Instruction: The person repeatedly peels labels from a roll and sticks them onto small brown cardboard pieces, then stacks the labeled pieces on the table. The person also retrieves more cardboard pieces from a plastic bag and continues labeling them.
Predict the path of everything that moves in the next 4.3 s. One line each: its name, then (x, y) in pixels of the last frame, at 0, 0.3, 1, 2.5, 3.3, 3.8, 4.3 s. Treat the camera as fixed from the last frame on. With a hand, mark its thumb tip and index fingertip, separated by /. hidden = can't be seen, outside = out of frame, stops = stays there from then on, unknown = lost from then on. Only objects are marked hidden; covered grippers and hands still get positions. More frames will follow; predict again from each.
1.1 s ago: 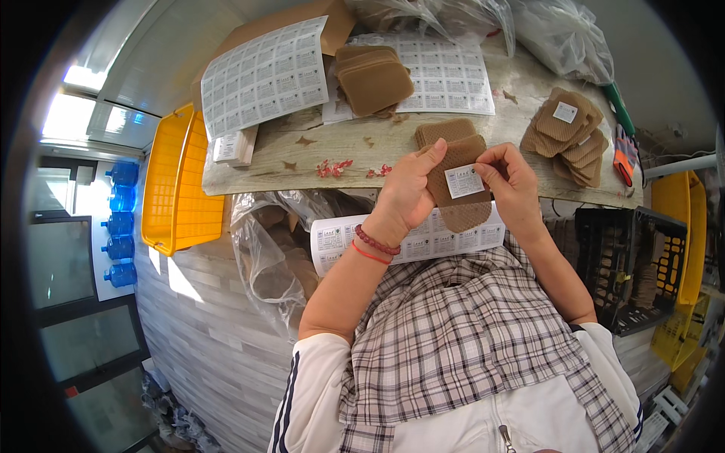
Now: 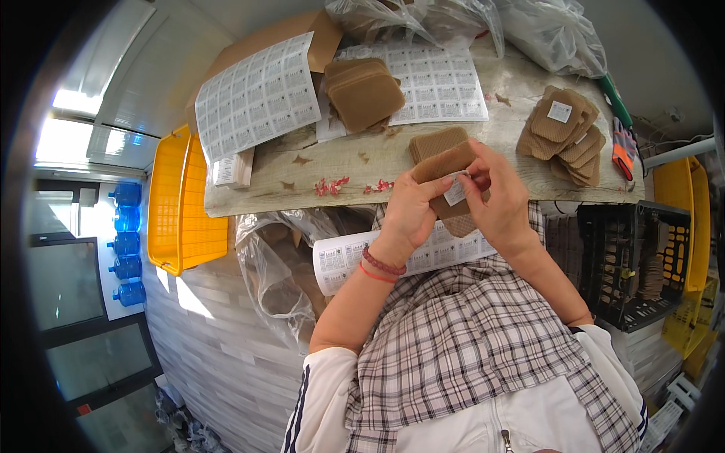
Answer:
brown cardboard piece: (455, 189) (456, 188) (563, 139) (561, 145) stops
small white label: (455, 189) (457, 187) (563, 132) (562, 139) stops
left hand: (450, 176)/(455, 151) (449, 179)/(450, 152) (425, 217)/(419, 207) (428, 229)/(433, 217) (440, 218)/(438, 218) stops
right hand: (464, 177)/(471, 146) (470, 173)/(480, 147) (566, 128)/(580, 114) (476, 223)/(473, 219) (466, 145)/(467, 145) (463, 151)/(465, 150) (460, 151)/(464, 148)

